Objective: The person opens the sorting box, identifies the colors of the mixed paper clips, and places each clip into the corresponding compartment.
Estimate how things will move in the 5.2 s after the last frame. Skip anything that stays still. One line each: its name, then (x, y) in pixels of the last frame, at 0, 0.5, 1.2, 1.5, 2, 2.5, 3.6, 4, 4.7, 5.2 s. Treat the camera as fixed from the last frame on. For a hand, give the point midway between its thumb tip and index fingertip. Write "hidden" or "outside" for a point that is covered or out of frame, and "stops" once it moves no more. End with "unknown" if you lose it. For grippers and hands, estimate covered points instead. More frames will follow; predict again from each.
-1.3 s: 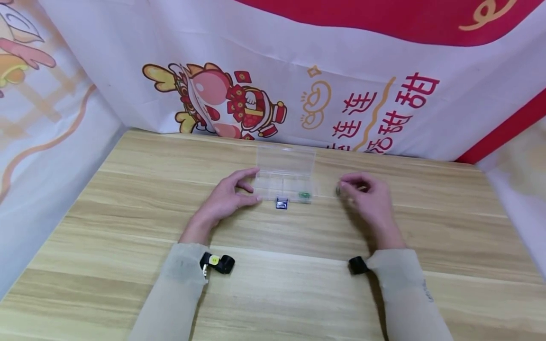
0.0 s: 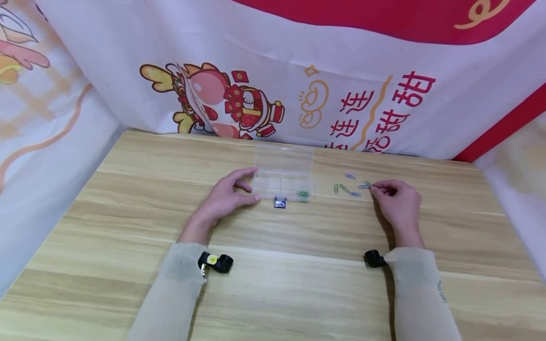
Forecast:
green paper clip: (369, 185) (369, 185) (372, 179) (372, 178) (358, 180) (346, 180) (315, 187) (307, 188) (305, 192) (304, 193)
right hand: (369, 185) (369, 186) (372, 178) (370, 178) (357, 179) (345, 181) (315, 189) (309, 190) (306, 191) (311, 189)

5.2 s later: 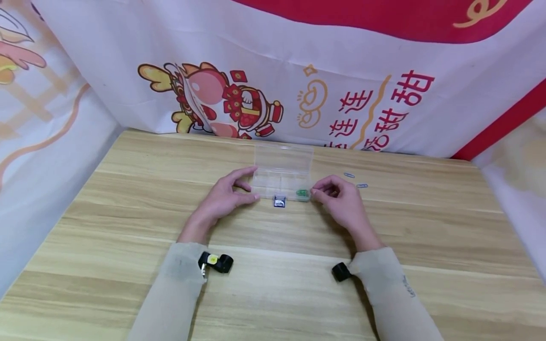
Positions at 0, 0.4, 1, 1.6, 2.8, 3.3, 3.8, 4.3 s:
blue paper clip: (354, 193) (353, 193) (352, 193) (352, 192) (352, 191) (352, 191) (360, 181) (343, 179)
right hand: (310, 189) (347, 185) (354, 190) (353, 192) (354, 193) (353, 192) (360, 181) (342, 181)

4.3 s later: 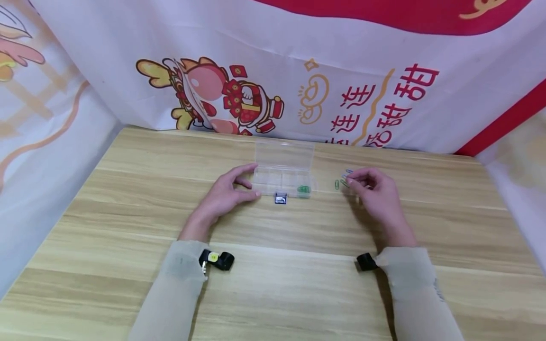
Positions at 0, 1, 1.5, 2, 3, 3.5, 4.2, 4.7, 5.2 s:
blue paper clip: (345, 176) (305, 175) (303, 179) stops
right hand: (344, 178) (307, 176) (306, 177) (313, 177) (363, 182) stops

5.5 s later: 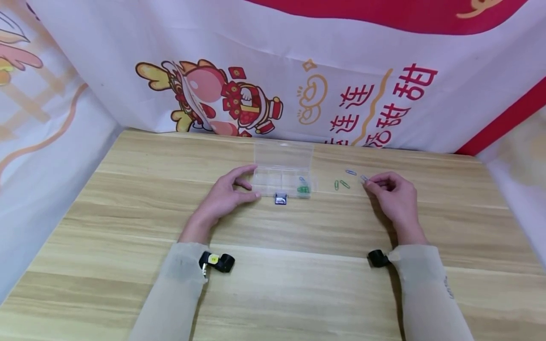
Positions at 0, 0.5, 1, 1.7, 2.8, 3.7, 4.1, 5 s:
blue paper clip: (364, 179) (363, 174) (342, 176) (310, 176) (301, 181) hidden hidden hidden
right hand: (365, 180) (363, 175) (343, 177) (313, 177) (328, 173) (351, 173) stops

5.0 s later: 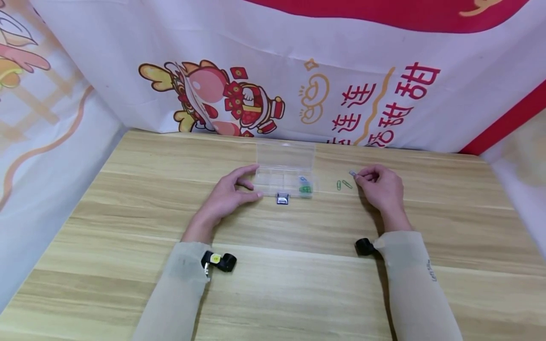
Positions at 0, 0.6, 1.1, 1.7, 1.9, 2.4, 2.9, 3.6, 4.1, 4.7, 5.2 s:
blue paper clip: (352, 173) (353, 169) (345, 169) (320, 172) (311, 173) (306, 177) stops
right hand: (355, 176) (353, 169) (346, 169) (321, 174) (314, 175) (309, 176) (308, 176) (308, 176) (308, 176) (309, 177) (317, 174)

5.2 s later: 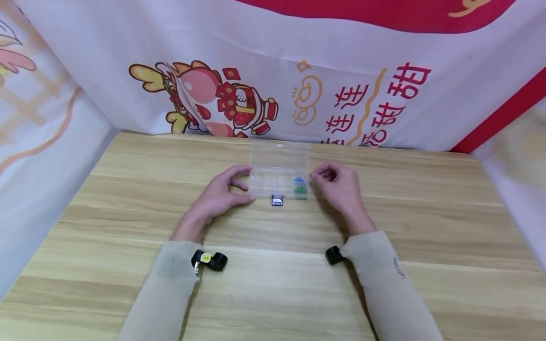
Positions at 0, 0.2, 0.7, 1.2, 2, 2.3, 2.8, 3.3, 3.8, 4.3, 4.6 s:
green paper clip: hidden hidden (341, 183) (340, 182) (340, 175) (326, 177) (304, 184) (299, 188) (299, 189) (300, 190) hidden
right hand: (311, 175) (330, 174) (342, 181) (340, 183) (339, 175) (326, 178) (306, 185) (300, 188) (300, 188) (304, 185) (329, 181)

